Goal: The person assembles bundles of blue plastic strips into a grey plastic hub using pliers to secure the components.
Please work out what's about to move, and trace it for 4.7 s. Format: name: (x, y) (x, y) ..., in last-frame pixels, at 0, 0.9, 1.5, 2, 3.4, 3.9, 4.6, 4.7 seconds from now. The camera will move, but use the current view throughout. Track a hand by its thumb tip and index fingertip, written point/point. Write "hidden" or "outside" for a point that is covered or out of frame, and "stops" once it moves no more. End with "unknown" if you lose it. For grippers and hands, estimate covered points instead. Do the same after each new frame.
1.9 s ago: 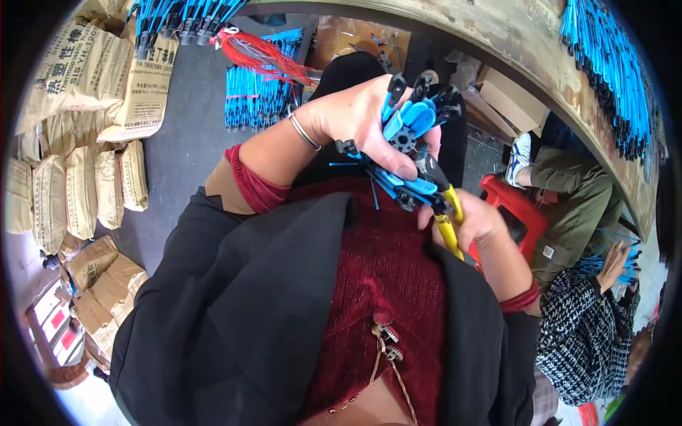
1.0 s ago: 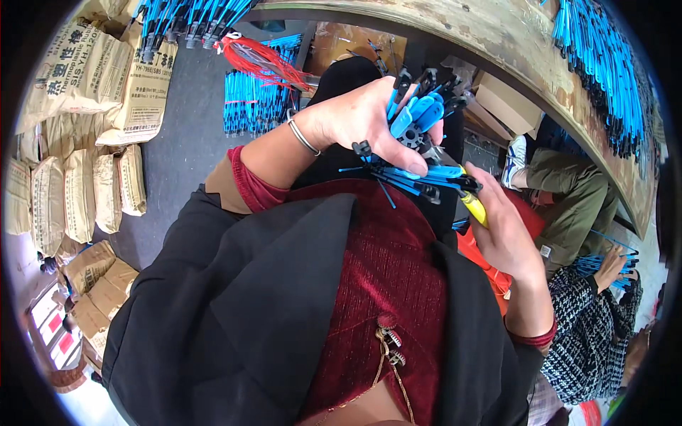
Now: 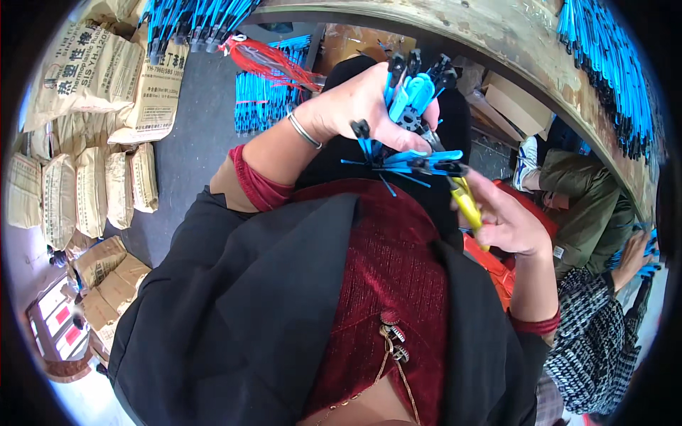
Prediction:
blue strip assembly with grey hub: (411, 122) (422, 132) (415, 138) (415, 136) (408, 140) (424, 106) outside outside
yellow-handled pliers: (458, 190) (466, 195) (467, 200) (473, 199) (462, 211) (481, 178) (557, 81) (562, 70)
left hand: (423, 157)/(432, 127) (425, 168)/(429, 131) (415, 177)/(425, 138) (413, 181)/(424, 143) (407, 176)/(416, 148) (426, 131)/(435, 107) unknown
right hand: (466, 244)/(450, 181) (463, 218)/(454, 193) (472, 222)/(467, 216) (479, 222)/(469, 202) (466, 226)/(467, 229) (485, 190)/(484, 182) (549, 111)/(556, 88) (549, 101)/(558, 76)

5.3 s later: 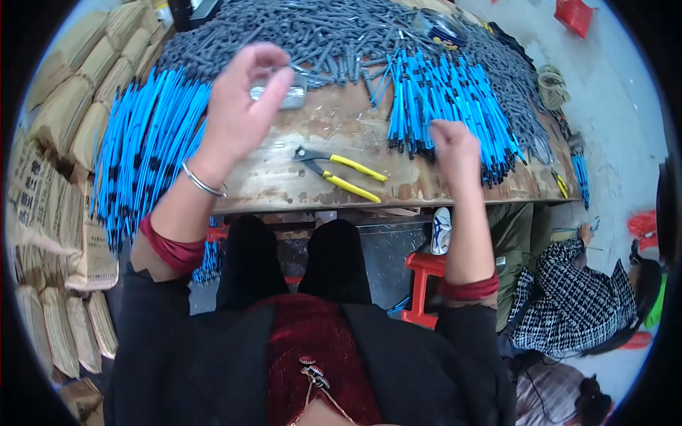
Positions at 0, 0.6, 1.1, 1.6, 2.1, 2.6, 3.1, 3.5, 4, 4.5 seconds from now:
bundle of blue strips with black tips: hidden hidden (332, 109) (309, 133) (287, 180) (316, 161) (321, 153) (297, 156) (305, 170) (288, 183)
left hand: (287, 70)/(282, 54) (311, 84)/(312, 80) (301, 76)/(321, 76) (305, 92)/(307, 92) (275, 163)/(283, 160) (308, 113)/(319, 111) (319, 117)/(322, 110) (291, 167)/(300, 148) (299, 158)/(307, 156) (283, 158)/(292, 159)
right hand: (432, 132)/(437, 125) (480, 82)/(490, 87) (358, 136)/(370, 140) (408, 112)/(411, 114) (461, 103)/(472, 104) (381, 146)/(381, 148) (365, 150)/(368, 148) (426, 108)/(432, 109) (431, 92)/(436, 94) (403, 91)/(411, 87)

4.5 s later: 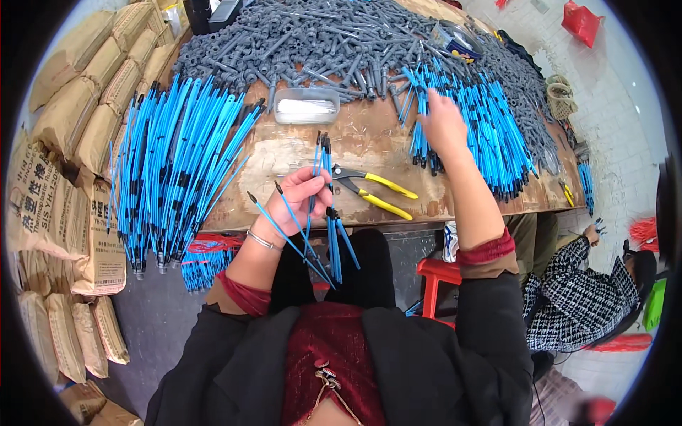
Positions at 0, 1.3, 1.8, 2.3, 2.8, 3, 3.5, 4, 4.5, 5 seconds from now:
bundle of blue strips with black tips: (322, 202) (323, 205) (320, 206) (354, 207) (337, 216) (316, 213) (301, 198) (301, 209) (268, 232) (305, 237)
single hinged blue strip: hidden (438, 88) (404, 171) (404, 171) (404, 171) (404, 171) (404, 171) (375, 156) stops
left hand: (317, 178)/(325, 178) (317, 179)/(326, 178) (317, 180)/(324, 179) (365, 182)/(371, 182) (345, 189)/(347, 191) (318, 186)/(322, 185) (313, 168)/(309, 166) (302, 170)/(304, 173) (269, 181)/(276, 180) (308, 231)/(321, 216)
right hand: (427, 110)/(434, 106) (448, 69)/(465, 70) (448, 105)/(452, 127) (445, 156)/(443, 174) (454, 158)/(455, 160) (438, 181)/(438, 170) (352, 203)/(359, 186) (366, 149)/(379, 146) (386, 157)/(390, 139) (351, 284)/(337, 260)

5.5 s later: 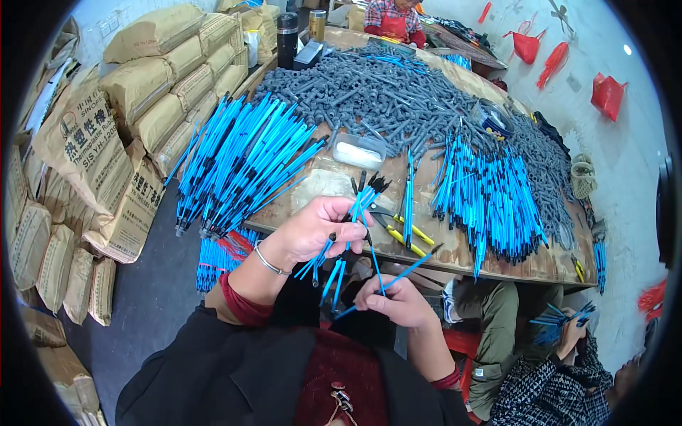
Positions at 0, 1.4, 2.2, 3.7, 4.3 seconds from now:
bundle of blue strips with black tips: (346, 234) (331, 235) (327, 223) (354, 265) (352, 237)
single hinged blue strip: (409, 197) (409, 197) (455, 167) hidden hidden
left hand: (360, 224)/(368, 220) (340, 228)/(347, 227) (330, 202)/(339, 205) (346, 273)/(357, 263) (349, 243)/(355, 237)
right hand: (370, 293)/(366, 294) (392, 231)/(399, 224) (454, 167)/(444, 169) (503, 280)/(506, 279) (511, 228)/(520, 229)

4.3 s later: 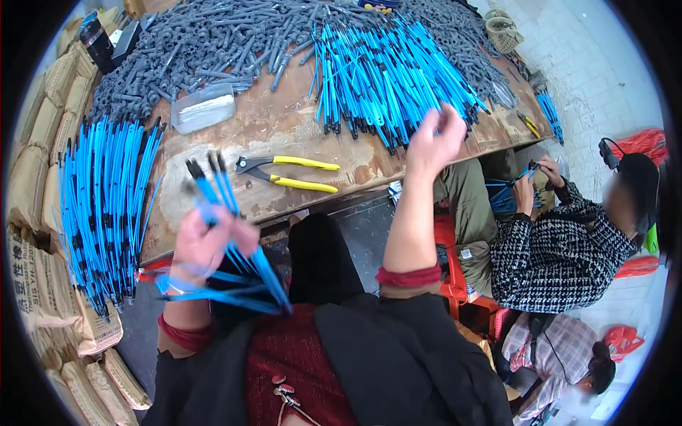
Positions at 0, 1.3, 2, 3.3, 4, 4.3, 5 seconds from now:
bundle of blue strips with black tips: (229, 229) (236, 217) (234, 192) (232, 185) (229, 222) (226, 213) (219, 200)
left hand: (229, 237)/(231, 227) (183, 163)/(197, 161) (240, 198)/(244, 184) (217, 176)/(223, 158) (199, 227)/(206, 201) (199, 195)/(201, 186) (205, 183)/(213, 175)
right hand: (439, 113)/(452, 110) (243, 203)/(255, 187) (426, 71)/(426, 67) (328, 118)/(324, 109) (406, 73)/(407, 71) (399, 61)/(401, 58) outside

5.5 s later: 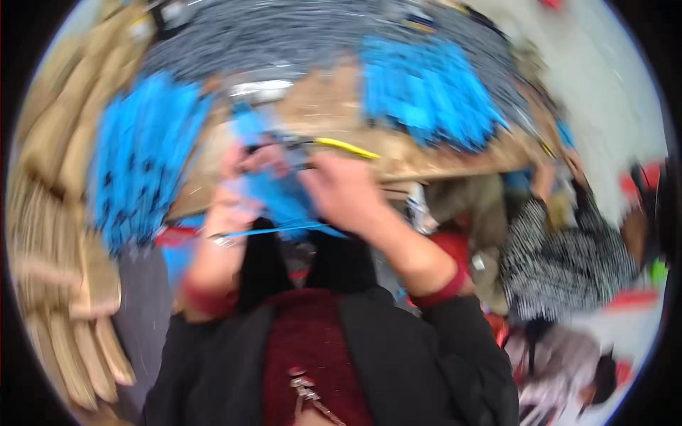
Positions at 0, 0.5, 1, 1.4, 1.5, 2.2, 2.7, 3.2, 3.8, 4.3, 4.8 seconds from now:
bundle of blue strips with black tips: (272, 170) (281, 182) (276, 166) (278, 257) (276, 251) (262, 189) (264, 189) (264, 192) (264, 190) stops
left hand: (241, 144)/(269, 146) (274, 158)/(279, 144) (291, 160)/(295, 148) (292, 229)/(299, 224) (287, 231)/(294, 225) (270, 183)/(276, 178) (276, 187)/(282, 179) (276, 190)/(281, 179) (273, 187)/(278, 176) (276, 184)/(281, 175) (279, 187)/(283, 173)
right hand: (305, 177)/(312, 168) (310, 195)/(318, 189) (343, 191)/(340, 175) (257, 201)/(240, 182) (259, 193)/(242, 175) (269, 73)/(270, 70) (269, 159)/(276, 145) (296, 157)/(278, 156) (320, 158)/(311, 145) (299, 156)/(285, 142) (297, 151)/(284, 137)

